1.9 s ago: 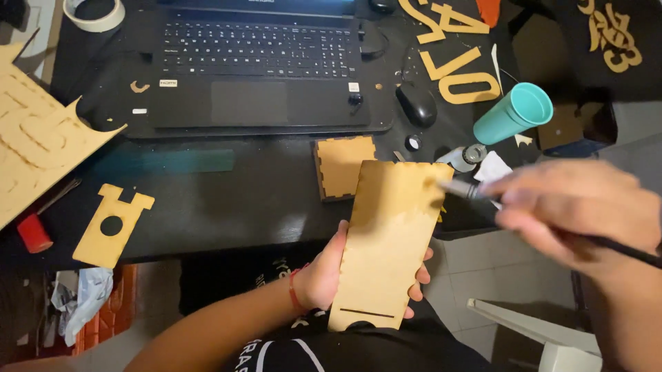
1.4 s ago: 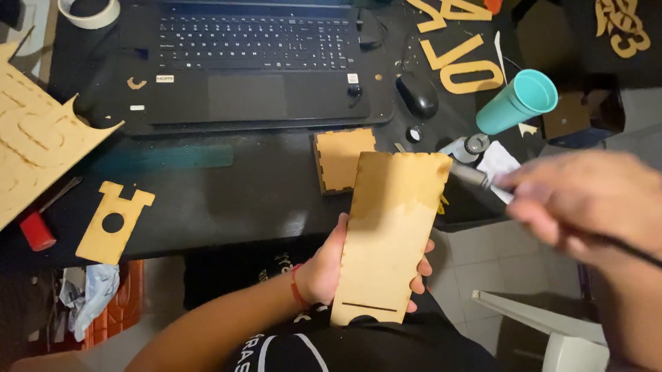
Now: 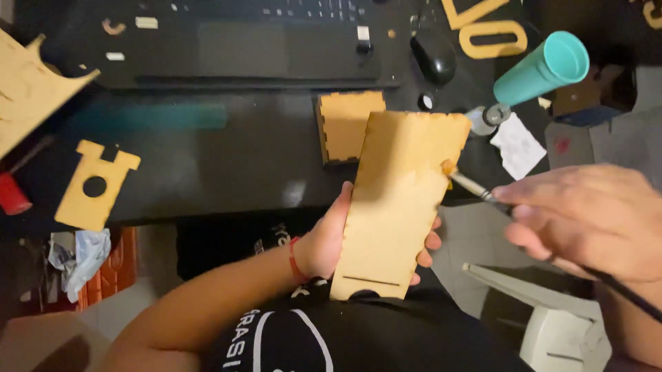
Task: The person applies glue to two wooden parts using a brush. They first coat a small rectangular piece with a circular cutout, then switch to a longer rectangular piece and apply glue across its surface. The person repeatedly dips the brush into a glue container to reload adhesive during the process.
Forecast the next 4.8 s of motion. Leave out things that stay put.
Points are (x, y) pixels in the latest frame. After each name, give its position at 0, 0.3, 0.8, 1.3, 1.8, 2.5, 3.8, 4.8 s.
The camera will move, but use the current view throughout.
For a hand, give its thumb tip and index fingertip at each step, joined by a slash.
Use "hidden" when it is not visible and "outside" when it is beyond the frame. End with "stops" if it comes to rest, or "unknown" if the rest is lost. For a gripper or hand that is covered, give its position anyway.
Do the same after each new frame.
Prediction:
black-handled paintbrush: (559, 244) (555, 252) (498, 289) (513, 284) (475, 272) (467, 272) (572, 216) (555, 220)
left hand: (347, 184)/(435, 225) (351, 185)/(436, 222) (350, 187)/(434, 214) (348, 189)/(432, 211) (346, 186)/(428, 207) (347, 192)/(429, 213) (336, 194)/(426, 224) (330, 195)/(421, 217)
right hand: (513, 244)/(528, 218) (508, 257)/(506, 228) (468, 277)/(494, 269) (458, 278)/(477, 260) (442, 260)/(463, 249) (434, 261)/(455, 250) (528, 218)/(526, 189) (517, 231)/(515, 213)

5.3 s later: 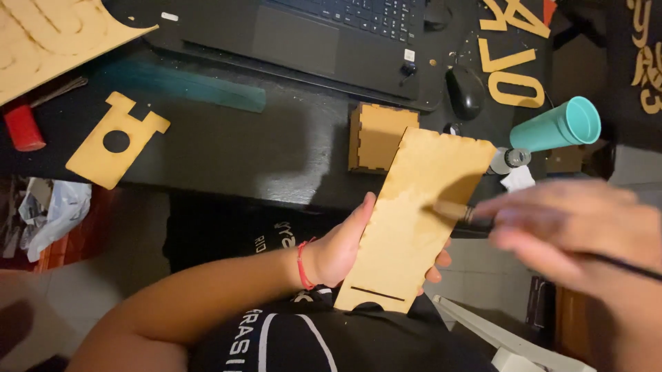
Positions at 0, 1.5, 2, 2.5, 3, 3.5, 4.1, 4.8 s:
black-handled paintbrush: (559, 242) (562, 212) (504, 207) outside (628, 172) (568, 165) (553, 163) (605, 177)
left hand: (368, 194)/(444, 236) (377, 194)/(444, 233) (382, 191)/(431, 232) (358, 174)/(431, 221) (363, 139)/(422, 161) (352, 134)/(409, 157) (338, 130)/(398, 154) (330, 127)/(396, 148)
right hand: (507, 237)/(506, 213) (530, 194)/(514, 184) (473, 205)/(462, 177) outside/(661, 194) (604, 161)/(617, 166) (549, 147)/(559, 166) (535, 148)/(548, 146) (624, 162)/(613, 173)

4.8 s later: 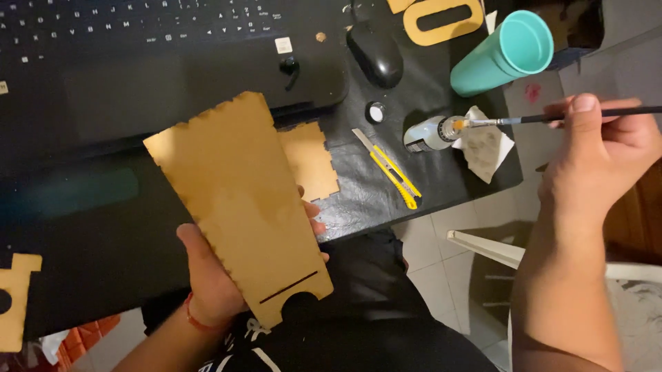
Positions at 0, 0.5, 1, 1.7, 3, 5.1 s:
black-handled paintbrush: (567, 117) (599, 129) (545, 256) (431, 360) outside outside
left hand: (176, 231)/(294, 190) (235, 198)/(336, 189) (314, 184)/(402, 203) (308, 224)/(357, 190) (297, 233)/(403, 250) (337, 245)/(383, 270)
right hand: (585, 93)/(576, 106) (633, 118)/(612, 124) (592, 286)/(532, 240) (415, 357)/(396, 338) outside outside/(401, 371)

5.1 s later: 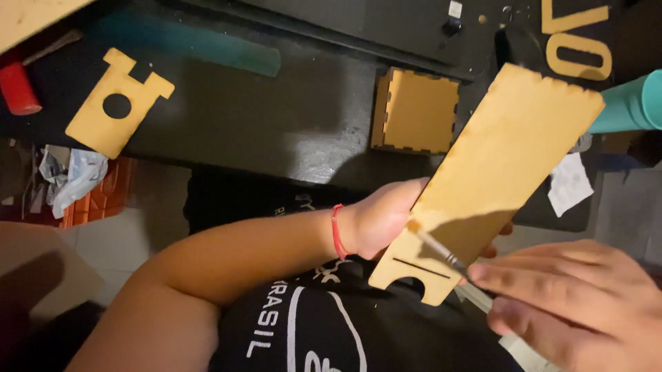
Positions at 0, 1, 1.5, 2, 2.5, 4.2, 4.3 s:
black-handled paintbrush: (517, 313) (581, 290) (637, 247) (560, 329) (607, 299) outside outside
left hand: (453, 188)/(488, 225) (457, 198)/(495, 230) (458, 194)/(503, 227) (454, 176)/(508, 212) (447, 166)/(505, 211) (380, 149)/(459, 195) (367, 149)/(448, 200)
right hand: (493, 324)/(500, 304) (599, 282)/(553, 269) (619, 253)/(574, 243) (560, 337)/(546, 301) (586, 300)/(584, 269) outside outside

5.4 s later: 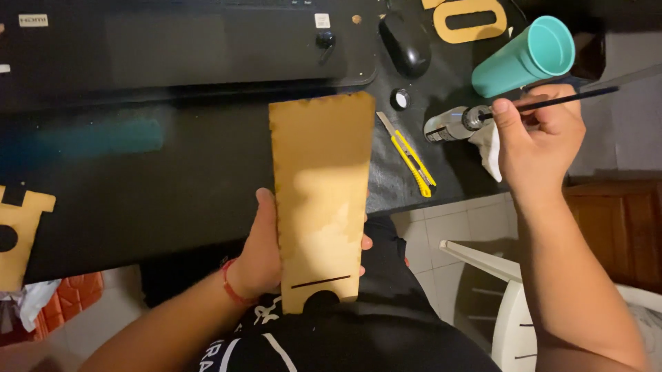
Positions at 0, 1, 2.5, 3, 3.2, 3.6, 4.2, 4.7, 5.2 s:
black-handled paintbrush: (533, 106) (609, 107) (500, 298) (465, 336) (494, 302) (485, 315) (457, 342) (483, 269) (442, 336)
left hand: (254, 188)/(356, 210) (261, 180)/(358, 207) (285, 218)/(378, 229) (288, 219)/(378, 231) (288, 221)/(381, 236) (285, 224)/(378, 240) (292, 217)/(364, 225) (289, 224)/(368, 237) (289, 221)/(374, 234)
right hand: (496, 99)/(505, 115) (603, 90)/(588, 115) (483, 295)/(469, 264) (423, 312)/(429, 292) (450, 293)/(448, 276) (444, 294)/(447, 285) (417, 330)/(431, 319) (472, 269)/(447, 254) (428, 315)/(416, 305)

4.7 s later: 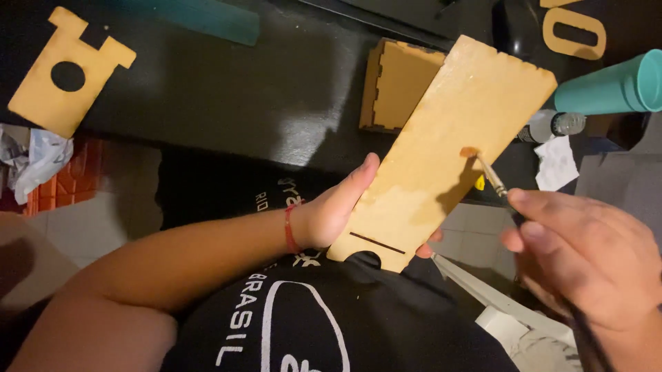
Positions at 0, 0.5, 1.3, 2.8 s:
black-handled paintbrush: (548, 258) (493, 305) (511, 319) (527, 266)
left hand: (372, 156)/(440, 197) (372, 154)/(443, 197) (372, 153)/(440, 179) (364, 160)/(429, 206)
right hand: (536, 256)/(512, 236) (484, 284)/(471, 272) (470, 306)/(492, 292) (497, 282)/(480, 262)

